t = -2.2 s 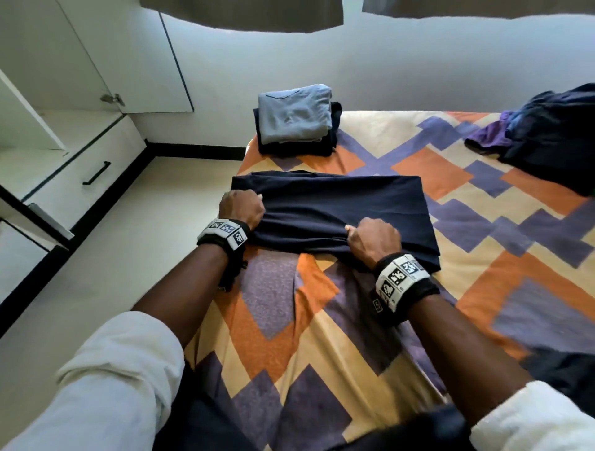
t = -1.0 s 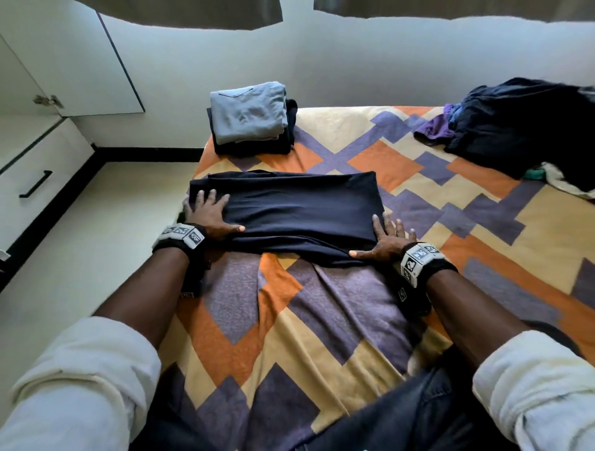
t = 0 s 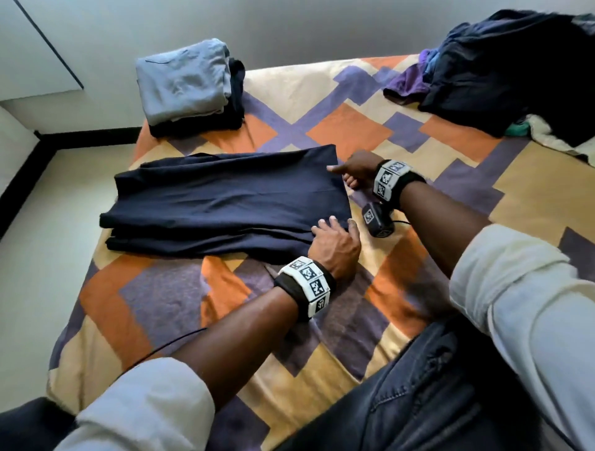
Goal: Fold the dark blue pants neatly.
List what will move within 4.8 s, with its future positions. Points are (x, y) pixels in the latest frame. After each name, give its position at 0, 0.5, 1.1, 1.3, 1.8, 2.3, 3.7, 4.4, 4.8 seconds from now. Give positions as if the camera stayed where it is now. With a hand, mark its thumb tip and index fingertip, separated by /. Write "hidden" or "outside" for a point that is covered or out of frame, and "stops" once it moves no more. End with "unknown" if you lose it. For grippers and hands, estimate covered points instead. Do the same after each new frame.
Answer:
dark blue pants: (232, 203) (247, 200) (228, 213) (236, 213) (203, 215) (216, 200) (220, 206) (230, 213) (202, 210)
left hand: (348, 246)/(346, 219) (353, 229)/(356, 221) (268, 186)/(249, 129) (188, 216)/(198, 175) (149, 232)/(151, 220) (212, 227)/(193, 198) (210, 177)/(195, 180) (241, 175)/(217, 182) (183, 151)/(162, 169)
right hand: (326, 172)/(344, 169) (338, 158)/(345, 160) (295, 92)/(293, 94) (208, 113)/(213, 124) (158, 173)/(164, 163) (218, 218)/(236, 186) (236, 217)/(261, 237) (245, 237)/(260, 237) (249, 219)/(259, 224)

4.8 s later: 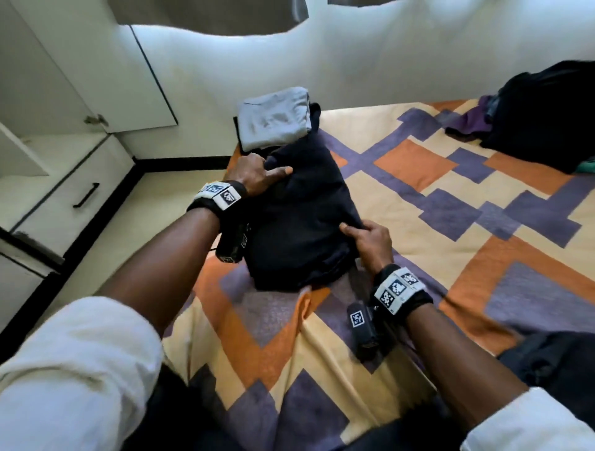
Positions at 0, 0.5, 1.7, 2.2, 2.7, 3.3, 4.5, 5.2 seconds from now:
dark blue pants: (297, 216) (308, 285) (308, 285) (314, 285) (317, 284) (312, 283) (315, 270) (314, 281)
left hand: (291, 168)/(268, 181) (265, 286)/(259, 279) (376, 317)/(367, 307) (390, 359)/(379, 339) (397, 315)/(380, 326) (383, 314)/(376, 300) (374, 318)/(375, 315) (406, 318)/(383, 304)
right hand: (337, 226)/(343, 233) (347, 245)/(359, 249) (371, 240)/(377, 247) (365, 231)/(371, 237) (370, 220)/(377, 228) (362, 240)/(373, 241) (372, 245)/(370, 242) (379, 250)/(378, 249)

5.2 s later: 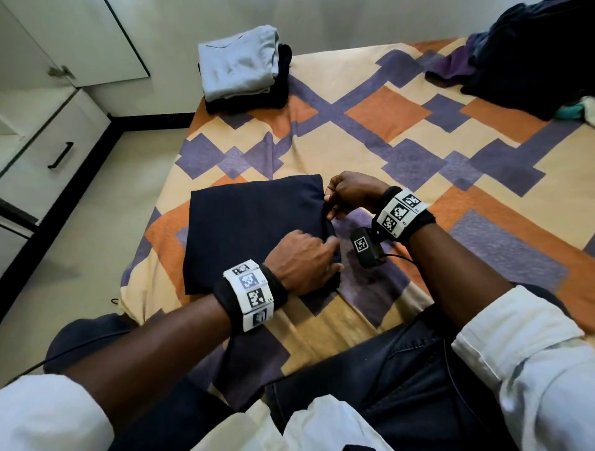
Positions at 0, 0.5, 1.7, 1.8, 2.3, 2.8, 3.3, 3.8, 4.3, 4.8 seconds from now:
dark blue pants: (258, 231) (256, 235) (255, 235) (254, 235) (258, 235) (259, 234) (255, 233) (251, 235) (253, 239) (252, 241)
left hand: (346, 265)/(328, 252) (330, 255)/(326, 265) (331, 271)/(333, 264) (330, 266)/(323, 253) (330, 272)/(333, 264) (324, 274)/(329, 265) (287, 243)/(284, 240) (294, 270)/(285, 269) (289, 275)/(283, 275) (289, 277)/(281, 279)
right hand: (331, 201)/(328, 200) (329, 196)/(327, 198) (314, 193)/(320, 180) (315, 193)/(318, 184) (334, 181)/(332, 183) (316, 179)/(317, 178) (332, 180)/(338, 181) (302, 264)/(320, 272) (292, 272)/(312, 273) (310, 267)/(309, 261)

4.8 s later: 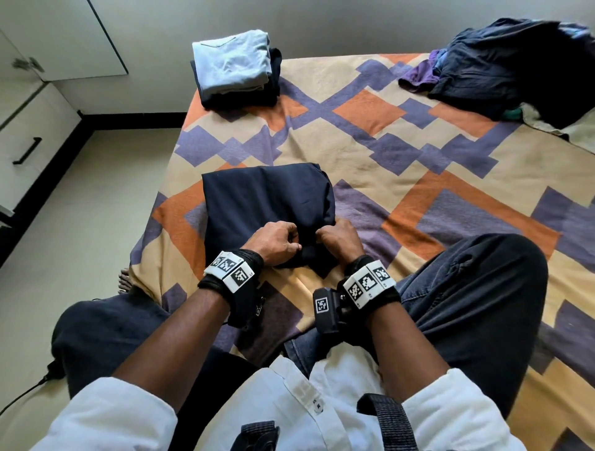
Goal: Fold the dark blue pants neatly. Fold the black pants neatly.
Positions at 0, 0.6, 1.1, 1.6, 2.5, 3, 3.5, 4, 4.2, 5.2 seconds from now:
dark blue pants: (269, 212) (270, 215) (272, 214) (272, 165) (234, 48) (241, 72) (228, 66) stops
black pants: (513, 71) (513, 71) (513, 71) (513, 71) (513, 71) (513, 71) (513, 71) (513, 71) (513, 71) (484, 58)
left hand: (299, 246)/(293, 247) (244, 207)/(224, 207) (251, 217)/(244, 221) (257, 149)/(266, 149) (195, 23)/(197, 29) (209, 69)/(196, 65) (289, 96)/(278, 65) (422, 154)/(433, 115) (414, 161)/(428, 135) (347, 174)/(327, 134)
right hand: (319, 236)/(316, 232) (303, 189)/(318, 210) (287, 211)/(324, 203) (302, 179)/(288, 192) (249, 13)/(254, 10) (258, 61)/(275, 65) (316, 98)/(323, 79) (496, 135)/(514, 121) (488, 109)/(507, 81) (357, 144)/(358, 144)

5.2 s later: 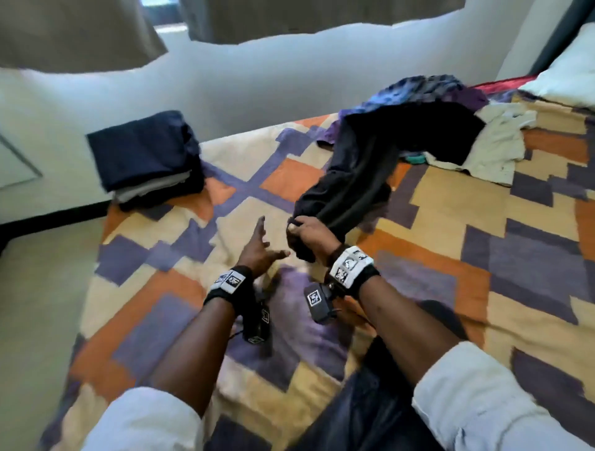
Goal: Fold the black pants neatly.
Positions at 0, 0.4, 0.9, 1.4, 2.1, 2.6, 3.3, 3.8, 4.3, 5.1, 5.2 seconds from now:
black pants: (372, 163) (183, 268) (274, 245) (276, 230) (205, 154) (210, 188) (244, 198) (425, 40) (412, 123) (168, 315) (164, 324)
left hand: (288, 256)/(261, 218) (156, 275)/(157, 271) (160, 247)/(164, 272) (178, 271)/(171, 264) outside outside (106, 112)/(84, 86) outside outside (50, 402)/(59, 402) (64, 408)/(73, 408)
right hand: (289, 231)/(288, 234) (118, 176)/(100, 176) (290, 221)/(288, 222) (269, 209)/(268, 206) outside (284, 7)/(279, 12) (321, 9)/(318, 5) outside outside (91, 213)/(91, 208) (93, 240)/(96, 233)

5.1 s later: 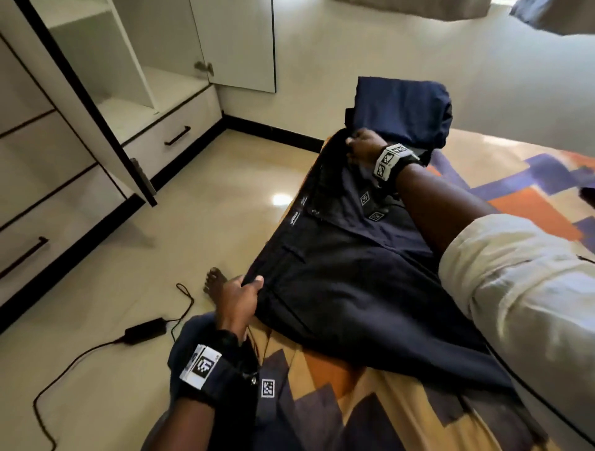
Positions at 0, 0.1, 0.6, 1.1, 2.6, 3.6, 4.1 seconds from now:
black pants: (381, 279) (370, 282) (419, 279) (438, 303) (440, 248) (434, 265) (456, 270)
left hand: (260, 279)/(260, 281) (261, 288)/(261, 291) (291, 277)/(284, 262) (459, 293)/(450, 284) (570, 286)/(566, 256) outside/(589, 348) outside
right hand: (348, 148)/(346, 143) (335, 172)/(336, 166) (361, 288)/(367, 285) (566, 319)/(553, 320) outside outside outside

